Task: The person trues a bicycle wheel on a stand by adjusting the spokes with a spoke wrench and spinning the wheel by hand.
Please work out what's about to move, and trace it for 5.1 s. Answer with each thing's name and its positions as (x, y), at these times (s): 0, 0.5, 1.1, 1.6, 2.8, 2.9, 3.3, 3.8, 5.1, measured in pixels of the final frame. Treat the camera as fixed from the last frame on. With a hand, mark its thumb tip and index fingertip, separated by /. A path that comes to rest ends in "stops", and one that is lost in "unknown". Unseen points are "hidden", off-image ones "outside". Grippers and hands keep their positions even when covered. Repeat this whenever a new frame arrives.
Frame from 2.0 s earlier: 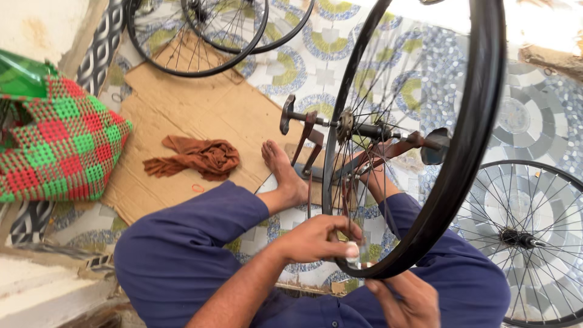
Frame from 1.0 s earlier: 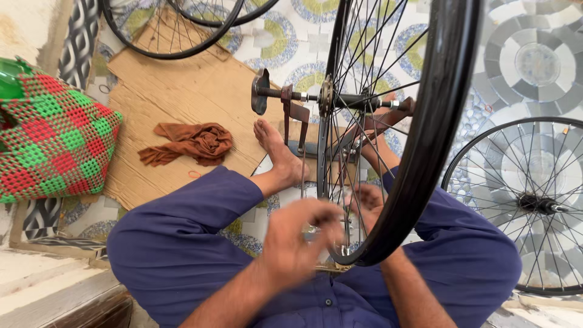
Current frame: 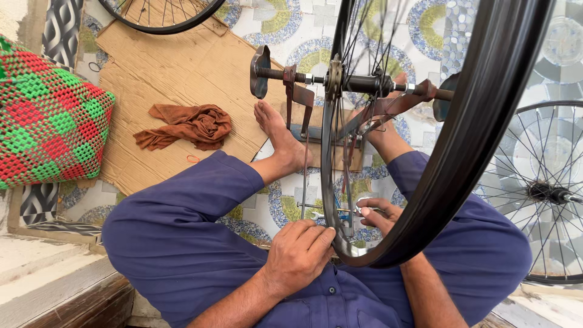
black spoked bicycle wheel: (363, 84) (363, 84) (362, 82) (366, 79) (376, 75) (375, 73) (365, 70) (374, 75) (369, 73)
round silver spoke wrench: (363, 209) (365, 201) (363, 203) (361, 203) hidden hidden (358, 215) (348, 204) (349, 207)
left hand: (330, 251)/(332, 230) (330, 252)/(330, 229) (331, 250)/(331, 229) (326, 195)/(320, 180) (355, 191)/(341, 152) (353, 190)/(339, 152) (358, 192)/(344, 158) (349, 179)/(341, 153) (352, 184)/(342, 159)
right hand: (367, 212)/(362, 204) (362, 209)/(356, 216) (360, 205)/(359, 219) (368, 210)/(367, 194) (348, 201)/(350, 196) (349, 197)/(360, 196) (372, 220)/(354, 193) (351, 210)/(346, 200) (347, 206)/(348, 191)

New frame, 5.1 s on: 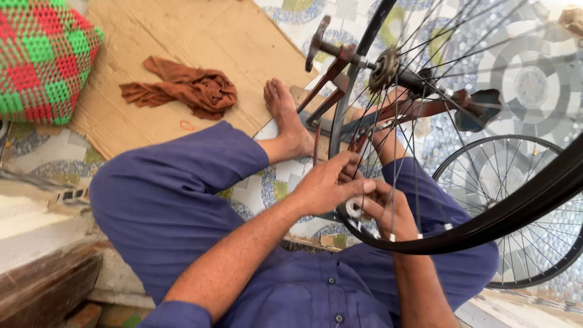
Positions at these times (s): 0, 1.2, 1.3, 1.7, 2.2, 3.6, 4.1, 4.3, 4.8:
black spoked bicycle wheel: (412, 80) (412, 85) (413, 82) (412, 82) (413, 82) (408, 85) (393, 86) (408, 88) (411, 88)
round silver spoke wrench: (355, 207) (360, 192) (359, 194) (356, 205) (358, 207) (361, 224) (335, 207) (350, 208) (388, 212)
left hand: (370, 186)/(358, 159) (365, 182)/(350, 144) (365, 183)/(351, 146) (367, 186)/(352, 147) (367, 185)/(351, 146) (382, 188)/(358, 156) (352, 185)/(338, 154) (359, 169)/(347, 150) (349, 259)/(367, 239)
right hand: (356, 206)/(355, 192) (357, 195)/(357, 186) (355, 197)/(353, 188) (359, 203)/(359, 187) (361, 204)/(354, 190) (390, 217)/(367, 197) (339, 213)/(334, 192) (351, 191)/(355, 175) (392, 215)/(390, 210)

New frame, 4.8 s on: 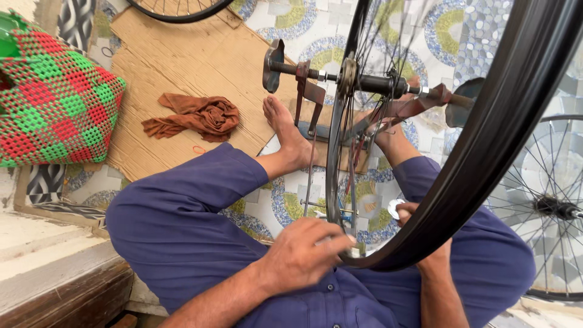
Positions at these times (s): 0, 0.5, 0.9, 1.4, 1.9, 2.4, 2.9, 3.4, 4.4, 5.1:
black spoked bicycle wheel: (375, 84) (377, 85) (377, 84) (378, 83) (395, 81) (393, 80) (393, 83) (389, 81) (394, 83) (394, 88)
round silver spoke wrench: (397, 209) (386, 208) (373, 210) (371, 207) (361, 210) (356, 208) (355, 208) (365, 214) (354, 208) (353, 207)
left hand: (340, 261)/(353, 239) (335, 254)/(336, 233) (330, 246)/(335, 228) (349, 269)/(343, 245) (356, 188)/(356, 184) (353, 189)/(354, 183) (363, 209)/(348, 197) (364, 230)/(374, 217) (364, 205)/(351, 191) (363, 210)/(354, 192)
right hand: (401, 212)/(400, 207) (388, 213)/(390, 209) (377, 215)/(376, 208) (379, 213)/(377, 194) (366, 211)/(365, 193) (362, 214)/(360, 203) (356, 242)/(364, 235) (372, 246)/(377, 238) (362, 244)/(363, 237) (362, 246)/(362, 237)

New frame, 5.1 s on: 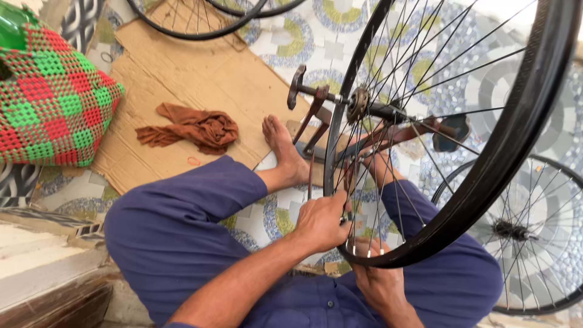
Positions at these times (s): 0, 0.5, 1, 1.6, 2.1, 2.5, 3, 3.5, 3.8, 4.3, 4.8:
black spoked bicycle wheel: (383, 111) (375, 100) (385, 110) (377, 110) (379, 104) stops
round silver spoke wrench: (343, 219) (347, 227) (355, 242) (337, 218) (350, 219) (348, 221) (352, 219) (347, 223) (339, 217) (353, 222) (345, 217)
left hand: (353, 222)/(344, 204) (354, 239)/(354, 229) (339, 242)/(367, 227) (339, 225)/(341, 205) (354, 202)/(343, 172) (355, 202)/(345, 172) (355, 201)/(344, 172) (354, 201)/(344, 174) (351, 199)/(343, 173) (352, 204)/(342, 178) (352, 200)/(341, 171)
right hand: (352, 257)/(352, 248) (357, 260)/(359, 249) (365, 270)/(369, 248) (344, 226)/(343, 209) (352, 223)/(349, 203) (351, 224)/(346, 215) (358, 215)/(353, 211) (363, 221)/(348, 214) (337, 222)/(335, 210) (354, 227)/(363, 218) (349, 218)/(346, 202)

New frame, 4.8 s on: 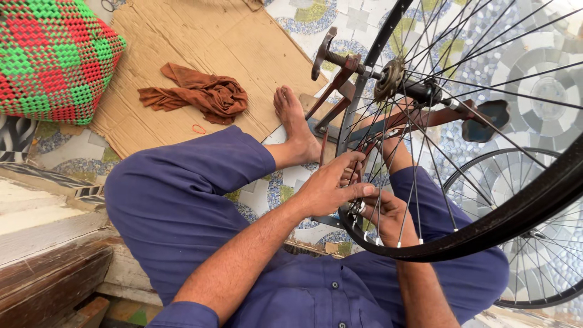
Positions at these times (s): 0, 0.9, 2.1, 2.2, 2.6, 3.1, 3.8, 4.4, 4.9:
black spoked bicycle wheel: (415, 89) (415, 92) (405, 100) (400, 96) (398, 100) (397, 102) (401, 101) (396, 99) (405, 100)
round silver spoke wrench: (358, 207) (374, 232) (369, 211) (369, 215) (358, 213) (349, 220) (354, 216) (344, 212) (345, 216)
left hand: (372, 191)/(362, 158) (393, 198)/(373, 166) (347, 263)/(355, 245) (328, 244)/(338, 221) (333, 249)/(340, 232) (333, 251)/(340, 233) (336, 257)/(344, 239) (333, 250)/(340, 235) (334, 251)/(340, 238)
right hand: (362, 209)/(360, 192) (389, 233)/(372, 204) (374, 211)/(376, 208) (374, 219)/(372, 217) (360, 220)/(357, 214) (350, 224)/(346, 221) (358, 217)/(351, 216) (348, 216)/(344, 200) (349, 222)/(345, 206)

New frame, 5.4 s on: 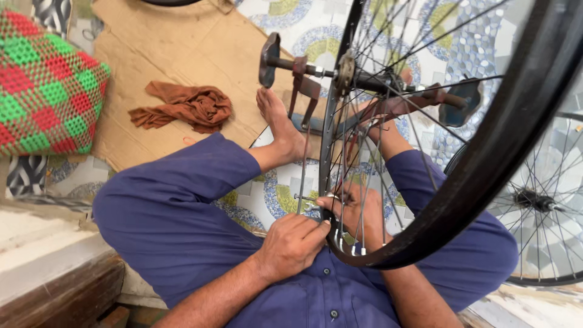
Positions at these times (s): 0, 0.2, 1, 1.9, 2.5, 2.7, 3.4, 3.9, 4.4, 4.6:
round silver spoke wrench: (333, 199) (331, 204) (334, 202) (337, 204) (337, 203) (340, 203) (340, 208) (356, 193) (331, 194) hidden
left hand: (321, 242)/(328, 226) (322, 244)/(328, 228) (322, 244)/(328, 226) (332, 251)/(331, 232) (330, 248)/(330, 231) (329, 247)/(331, 230) (320, 190)/(323, 183) (329, 179)/(330, 170) (328, 179)/(327, 169) (336, 203)/(338, 184)
right hand: (319, 203)/(332, 197) (325, 208)/(334, 202) (342, 209)/(338, 194) (341, 207)/(331, 196) (337, 204)/(335, 193) (344, 200)/(339, 189) (340, 214)/(336, 200) (355, 200)/(352, 187) (334, 197)/(335, 190) (343, 202)/(339, 191)

